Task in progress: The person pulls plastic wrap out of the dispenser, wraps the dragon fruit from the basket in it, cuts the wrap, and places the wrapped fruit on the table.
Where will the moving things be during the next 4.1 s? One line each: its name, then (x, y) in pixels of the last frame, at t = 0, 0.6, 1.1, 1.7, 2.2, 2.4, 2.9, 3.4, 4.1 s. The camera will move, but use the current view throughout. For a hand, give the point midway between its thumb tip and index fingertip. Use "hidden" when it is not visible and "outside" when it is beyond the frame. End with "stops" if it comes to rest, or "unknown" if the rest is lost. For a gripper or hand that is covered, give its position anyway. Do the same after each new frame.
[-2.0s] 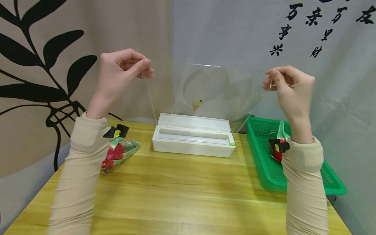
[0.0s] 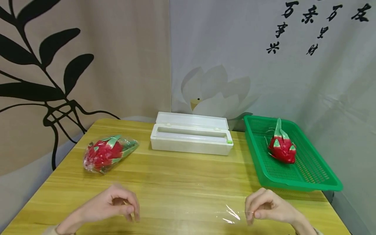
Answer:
left hand: (132, 210) (137, 224) (138, 228) (138, 233) outside outside outside unknown
right hand: (247, 217) (237, 229) (232, 232) (232, 234) outside outside outside outside (248, 218)

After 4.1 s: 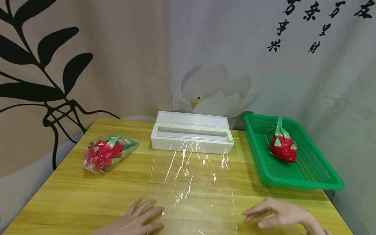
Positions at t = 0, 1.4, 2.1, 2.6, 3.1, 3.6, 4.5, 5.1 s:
red dragon fruit with green tips: (283, 146) (283, 146) (280, 145) (280, 145) (280, 142) (282, 133) (267, 125) (241, 132)
right hand: (249, 217) (280, 132) (278, 143) (278, 144) (274, 135) (275, 127) (261, 125) (234, 135)

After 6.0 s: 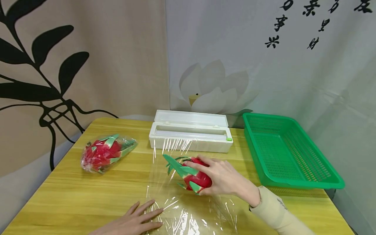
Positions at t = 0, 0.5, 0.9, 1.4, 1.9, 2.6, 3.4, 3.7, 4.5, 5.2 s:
clear plastic wrap sheet: (182, 196) (182, 196) (182, 196) (182, 196) (182, 196) (187, 210) (188, 210) (188, 210) (189, 185) (188, 176)
red dragon fruit with green tips: (194, 175) (186, 192) (188, 196) (188, 196) (189, 188) stops
left hand: (155, 234) (154, 234) (155, 234) (155, 234) outside outside outside (143, 233) (152, 181) (167, 170)
right hand: (188, 178) (180, 197) (181, 200) (183, 198) (197, 199) (224, 234) (229, 234) (230, 230) (221, 176) (206, 170)

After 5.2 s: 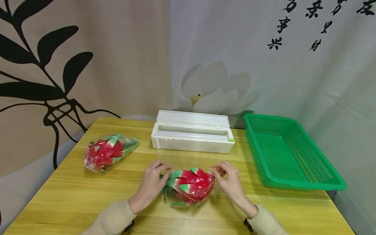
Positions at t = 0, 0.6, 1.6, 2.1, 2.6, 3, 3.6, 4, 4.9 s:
clear plastic wrap sheet: (192, 176) (192, 177) (192, 173) (192, 168) (194, 164) (195, 161) stops
red dragon fruit with green tips: (192, 185) (192, 186) (192, 179) (192, 171) (194, 165) (194, 161) (194, 159) stops
left hand: (169, 170) (178, 183) (183, 179) (183, 168) (183, 156) (183, 158) (181, 156) (182, 155) (184, 154)
right hand: (208, 170) (203, 179) (199, 176) (197, 165) (200, 157) (204, 153) (206, 147) (198, 150) (200, 149)

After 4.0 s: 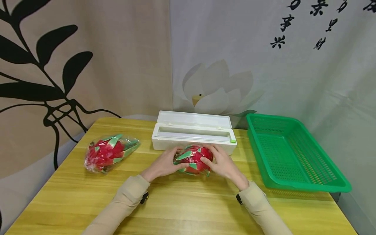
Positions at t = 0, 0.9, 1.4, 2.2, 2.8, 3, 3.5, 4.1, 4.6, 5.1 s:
clear plastic wrap sheet: (195, 159) (198, 159) (207, 162) stops
left hand: (183, 156) (185, 155) (195, 160) (205, 151) (228, 139) (229, 141) (229, 144) (226, 142) stops
right hand: (199, 151) (201, 150) (219, 143) (226, 140) stops

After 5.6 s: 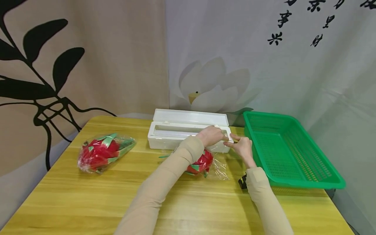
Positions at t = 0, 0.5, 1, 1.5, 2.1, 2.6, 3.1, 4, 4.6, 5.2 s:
left hand: (220, 140) (217, 139) (211, 140) (208, 140) (205, 140) (202, 140) (189, 138) (150, 135) (155, 137) (155, 137)

